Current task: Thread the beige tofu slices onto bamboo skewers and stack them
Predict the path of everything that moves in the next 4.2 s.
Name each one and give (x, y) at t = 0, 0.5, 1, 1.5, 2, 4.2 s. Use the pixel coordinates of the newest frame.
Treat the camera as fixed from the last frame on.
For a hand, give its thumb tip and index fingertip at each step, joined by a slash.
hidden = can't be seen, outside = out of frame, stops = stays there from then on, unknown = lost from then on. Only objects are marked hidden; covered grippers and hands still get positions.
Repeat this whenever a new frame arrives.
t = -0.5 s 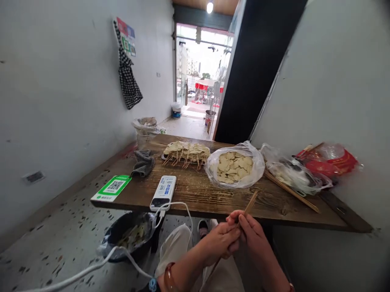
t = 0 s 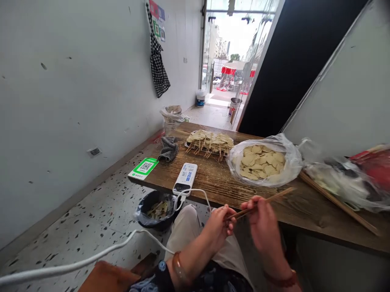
small bunch of bamboo skewers: (256, 207) (323, 199) (321, 198) (316, 199) (315, 199) (303, 135)
clear plastic bag of tofu slices: (264, 161) (264, 161) (264, 161) (264, 161) (264, 161) (262, 150)
left hand: (230, 205)/(235, 214) (253, 173)/(252, 175) (195, 169)/(193, 165) (190, 167)/(187, 166) (209, 156)/(206, 152) (258, 173)/(258, 170)
right hand: (260, 199)/(253, 202) (323, 191)/(309, 193) (319, 196)/(308, 199) (317, 193)/(302, 196) (316, 193)/(302, 195) (287, 134)/(289, 138)

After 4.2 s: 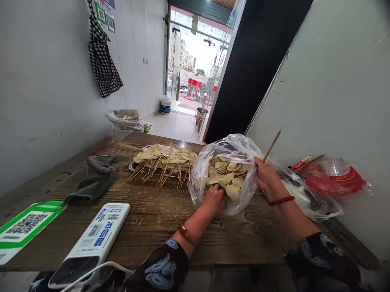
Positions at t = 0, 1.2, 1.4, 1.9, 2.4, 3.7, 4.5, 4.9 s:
small bunch of bamboo skewers: (264, 159) (286, 183) (279, 194) (302, 204) hidden hidden hidden hidden
clear plastic bag of tofu slices: (226, 173) (236, 184) (232, 188) (236, 189) (232, 188) (231, 188) (229, 182) (231, 183)
left hand: (224, 200)/(224, 195) (223, 199)/(224, 194) (221, 197)/(222, 196) (214, 182)/(218, 183) (210, 178)/(214, 177) (216, 178)/(218, 183) (219, 179)/(217, 183) (220, 179)/(218, 182)
right hand: (249, 158)/(252, 162) (274, 180)/(271, 181) (274, 195)/(275, 198) (292, 204)/(288, 192) (264, 204)/(262, 201) (260, 202)/(258, 198) (255, 184)/(253, 180) (290, 219)/(285, 212)

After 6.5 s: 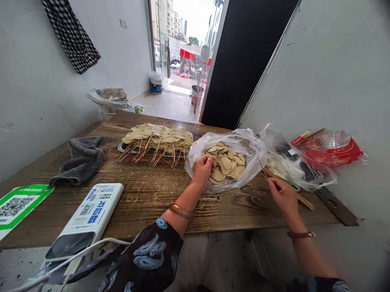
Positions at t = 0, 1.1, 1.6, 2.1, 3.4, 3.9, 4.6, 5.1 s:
left hand: (215, 157)/(216, 161) (216, 173)/(217, 171) (216, 164)/(217, 164) (216, 167)/(218, 161) (216, 166)/(218, 165) stops
right hand: (268, 182)/(265, 181) (274, 184)/(272, 184) (280, 183)/(277, 182) (282, 182)/(280, 181) (273, 186)/(274, 190) stops

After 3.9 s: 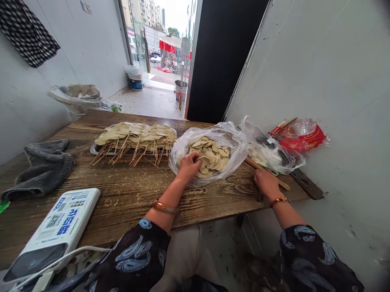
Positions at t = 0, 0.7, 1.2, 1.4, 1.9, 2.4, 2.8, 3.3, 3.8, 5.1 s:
single bamboo skewer: hidden hidden hidden hidden (256, 194) (223, 199) (223, 198) (223, 198) (222, 199) (222, 202)
beige tofu slice: hidden hidden hidden hidden (198, 158) (202, 161) (204, 160) (205, 160) (207, 161) (206, 166)
left hand: (200, 162)/(202, 160) (201, 162)/(203, 160) (201, 162)/(203, 161) (201, 162)/(203, 161) (206, 161)/(203, 159) (208, 163)/(206, 161) (211, 162)/(208, 162) (211, 162)/(208, 161) (212, 163)/(209, 162) (213, 164)/(211, 165)
right hand: (256, 176)/(257, 179) (254, 176)/(255, 179) (255, 176)/(256, 178) (259, 173)/(259, 174) (249, 180)/(247, 177) (218, 187)/(213, 182) stops

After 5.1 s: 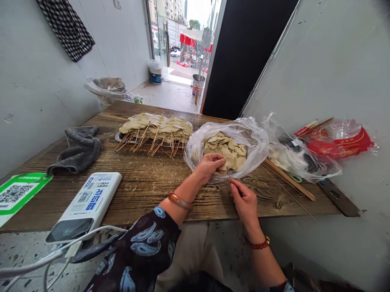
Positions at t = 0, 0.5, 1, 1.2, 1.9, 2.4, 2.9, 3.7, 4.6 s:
beige tofu slice: (222, 161) (224, 162) (226, 162) (226, 163) (235, 171) (232, 166) (243, 175) (239, 175) (236, 175)
left hand: (230, 160)/(226, 161) (231, 162)/(228, 162) (229, 164)/(229, 163) (229, 164)/(227, 163) (237, 170)/(233, 171) (234, 164)/(224, 173) (219, 152)/(220, 155) (225, 161)/(227, 153) (223, 147)/(223, 149)
right hand: (232, 185)/(227, 180) (233, 185)/(228, 180) (233, 184)/(228, 181) (232, 184)/(228, 182) (236, 184)/(231, 184) (235, 185)/(230, 182) (244, 183)/(240, 181) (241, 182)/(235, 180) (239, 183)/(232, 182)

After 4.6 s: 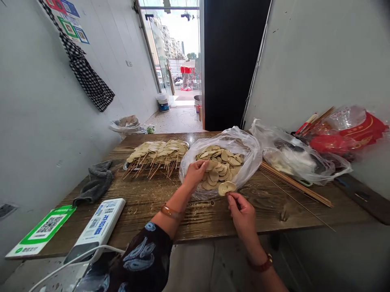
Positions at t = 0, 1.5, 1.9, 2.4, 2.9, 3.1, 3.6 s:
single bamboo skewer: (233, 211) (226, 213) stops
beige tofu slice: (227, 189) (218, 195) stops
beige tofu slice: (211, 165) (207, 173) (210, 173) (209, 175) (208, 174) (209, 176) (212, 175)
left hand: (210, 163)/(213, 164) (207, 175)/(207, 174) (209, 175)/(207, 174) (207, 172)/(205, 173) (207, 173)/(204, 173) (208, 174)/(205, 174) (209, 177)/(208, 176)
right hand: (230, 197)/(225, 196) (221, 202)/(218, 202) stops

